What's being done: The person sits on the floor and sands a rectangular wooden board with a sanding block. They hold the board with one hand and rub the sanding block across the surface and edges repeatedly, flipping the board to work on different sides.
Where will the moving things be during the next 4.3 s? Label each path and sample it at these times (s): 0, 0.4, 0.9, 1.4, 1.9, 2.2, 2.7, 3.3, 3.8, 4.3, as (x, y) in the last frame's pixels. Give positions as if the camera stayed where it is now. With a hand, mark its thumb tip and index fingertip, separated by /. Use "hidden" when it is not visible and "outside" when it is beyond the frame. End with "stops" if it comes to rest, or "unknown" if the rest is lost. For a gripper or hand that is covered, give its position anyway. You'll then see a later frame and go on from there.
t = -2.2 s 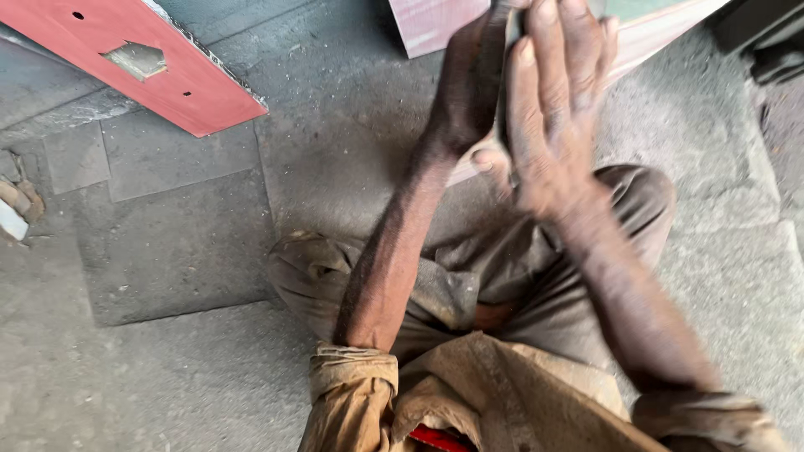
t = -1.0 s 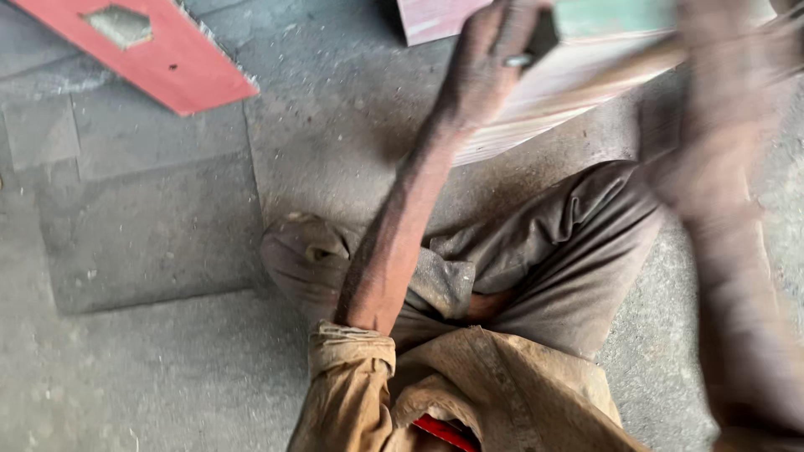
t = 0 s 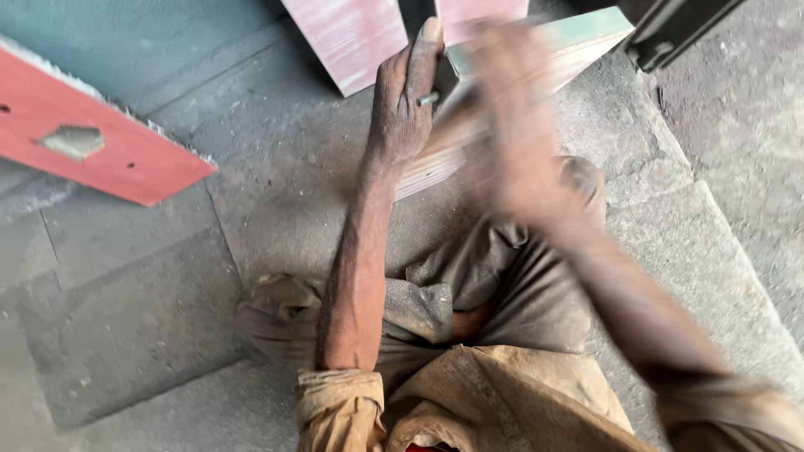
pink and white streaked board with green edges: (471, 113) (520, 88) (482, 92) (486, 101) (432, 122) (436, 138) (437, 112) (447, 115) (449, 113) (462, 114)
folded grey sandpaper: (450, 115) (420, 114) (464, 117) (516, 120) (438, 107) (447, 87) (470, 76) (499, 62) (490, 82) hidden
left hand: (406, 49)/(441, 65) (423, 49)/(447, 71) (441, 46)/(453, 34) (475, 39)/outside (414, 25)/(417, 11) (416, 33)/(423, 14) (394, 20)/(421, 29) (414, 41)/(432, 33) (405, 50)/(421, 21) (412, 52)/(433, 31)
right hand: (481, 121)/(505, 44) (481, 117)/(511, 51) (536, 72)/(568, 6) (493, 92)/(504, 10) (448, 115)/(471, 59) (440, 99)/(459, 36) (489, 95)/(474, 69) (456, 69)/(498, 17) (457, 72)/(476, 59) unknown

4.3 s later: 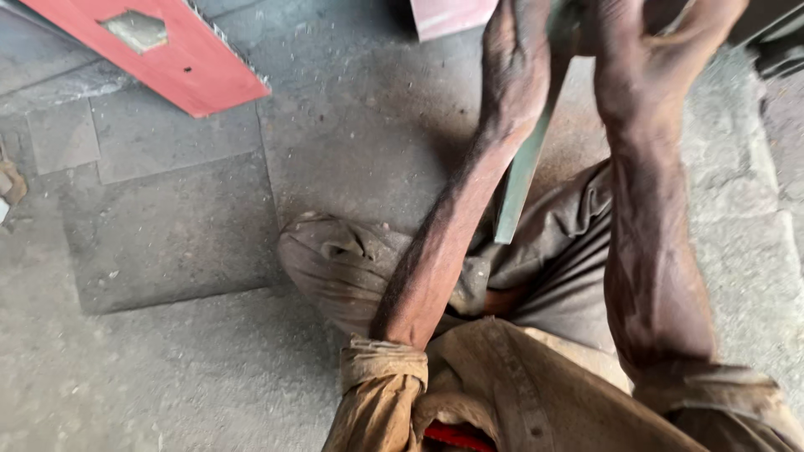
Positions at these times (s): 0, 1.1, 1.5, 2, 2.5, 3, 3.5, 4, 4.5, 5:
pink and white streaked board with green edges: (554, 82) (535, 82) (543, 81) (553, 78) (552, 77) (527, 67) (539, 63) (531, 85) (557, 70) (551, 92)
folded grey sandpaper: hidden (613, 46) (631, 9) (642, 17) (634, 27) (589, 81) (743, 39) (546, 96) (692, 4) (554, 149)
left hand: outside (514, 10)/outside (504, 5)/outside (519, 11)/outside (522, 20)/outside outside (469, 8)/outside (501, 33)/(521, 29) (502, 6)/(518, 25) (505, 9)/(523, 50)

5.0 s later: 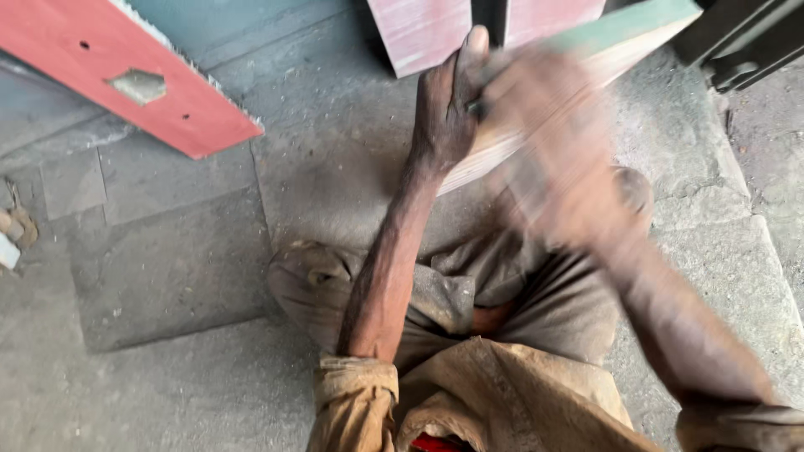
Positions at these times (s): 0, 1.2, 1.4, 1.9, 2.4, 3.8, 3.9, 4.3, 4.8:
pink and white streaked board with green edges: (509, 119) (440, 135) (409, 155) (387, 185) (399, 193) (391, 186) (385, 187) (368, 182) (362, 186)
folded grey sandpaper: (521, 169) (519, 85) (469, 97) (517, 116) (451, 190) (472, 185) (381, 202) (367, 195) (362, 191)
left hand: (457, 51)/(481, 83) (314, 149)/(354, 130) (274, 153)/(275, 120) (264, 190)/(281, 172) (260, 230)/(280, 198) (265, 211)/(285, 186) (265, 204)/(284, 186) (236, 191)/(262, 181) (217, 190)/(244, 172)
right hand: (532, 133)/(542, 82) (503, 107)/(508, 35) (458, 121)/(453, 59) (513, 140)/(503, 105) (485, 178)/(480, 141) (478, 147)/(461, 132) (437, 176)/(431, 157) (455, 149)/(453, 124) (401, 194)/(409, 145)

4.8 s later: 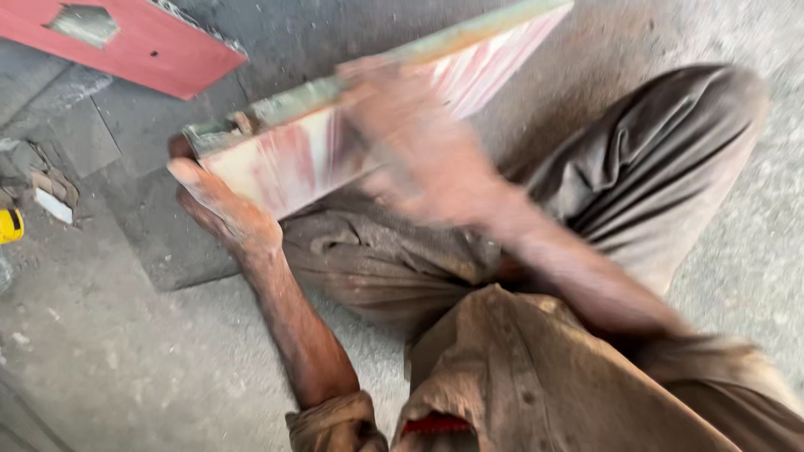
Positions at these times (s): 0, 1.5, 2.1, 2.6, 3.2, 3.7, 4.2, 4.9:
pink and white streaked board with green edges: (358, 126) (369, 115) (363, 116) (369, 115) (389, 97) (386, 89) (369, 120) (377, 112)
folded grey sandpaper: (358, 132) (404, 132) (486, 67) (547, 18) (410, 131) (507, 76) (364, 70) (355, 91)
left hand: (176, 167)/(216, 126) (262, 122)/(286, 85) (196, 137)/(238, 102) (164, 132)/(205, 94) (224, 106)/(251, 78) (262, 63)/(290, 30) (287, 43)/(275, 24) (302, 56)/(283, 39)
right hand: (407, 129)/(410, 61) (435, 119)/(411, 57) (469, 40)/outside (497, 15)/outside (424, 111)/(402, 40) (476, 82)/(456, 4) (390, 81)/(331, 46) (397, 83)/(332, 95)

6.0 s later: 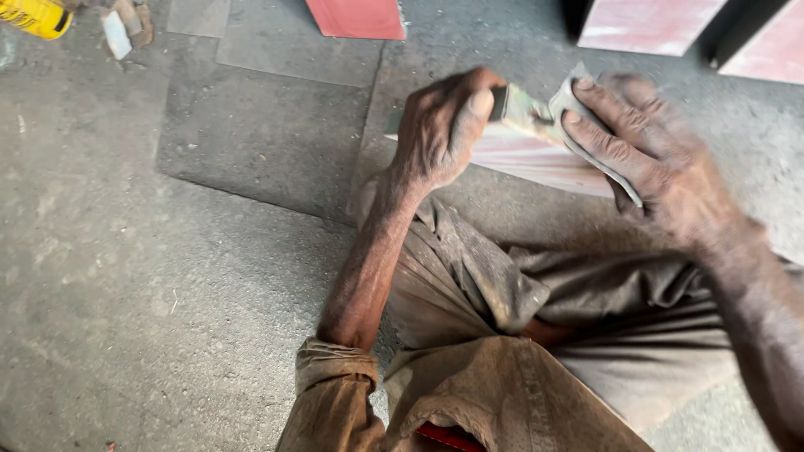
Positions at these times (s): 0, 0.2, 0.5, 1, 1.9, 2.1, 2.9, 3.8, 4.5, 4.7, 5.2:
pink and white streaked board with green edges: (546, 151) (560, 167) (554, 157) (551, 157) (570, 137) (560, 149) (564, 163) (551, 164) (545, 173) (536, 167) (567, 180)
folded grey sandpaper: (584, 132) (563, 92) (532, 81) (524, 77) (615, 130) (538, 131) (481, 154) (579, 166) (582, 170) (541, 209) (516, 229)
left hand: (483, 100)/(498, 98) (483, 114)/(494, 118) (472, 105)/(490, 102) (468, 102)/(487, 98) (481, 74)/(500, 90) (494, 80)/(510, 86) (492, 104)/(507, 118) (472, 112)/(485, 134) (470, 127)/(488, 135) (467, 133)/(486, 144) (459, 150)/(473, 168)
right hand: (614, 166)/(574, 123) (593, 116)/(543, 129) (571, 66)/(509, 125) (575, 102)/(520, 126) (605, 158)/(662, 93) (521, 168)/(590, 114) (501, 195)/(554, 127) (554, 159)/(530, 125) (531, 198)/(568, 142) (535, 224)/(574, 159) (613, 195)/(632, 155)

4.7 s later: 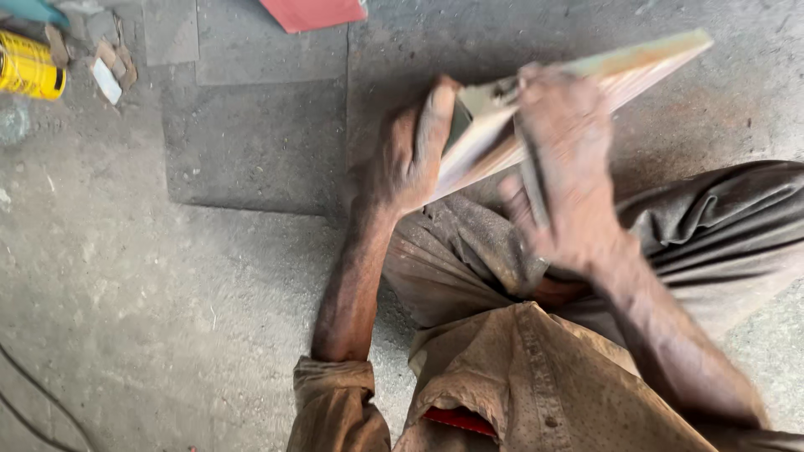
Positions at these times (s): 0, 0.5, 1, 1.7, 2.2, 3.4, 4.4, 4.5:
pink and white streaked board with green edges: (515, 119) (550, 126) (507, 125) (482, 125) (488, 124) (525, 102) (546, 91) (524, 95)
folded grey sandpaper: (528, 163) (520, 186) (634, 121) (497, 140) (623, 131) (621, 70) (573, 71) (568, 72)
left hand: (431, 100)/(460, 105) (424, 120)/(451, 134) (360, 105)/(394, 124) (324, 88)/(355, 113) (326, 91)/(360, 117) (422, 35)/(448, 74) (447, 33)/(461, 71) (442, 32)/(457, 74)
right hand: (525, 180)/(551, 102) (620, 128)/(633, 79) (619, 88)/(632, 61) (569, 108)/(591, 76) (640, 122)/(663, 73) (594, 65)/outside (492, 140)/(551, 54) (516, 115)/(570, 44)

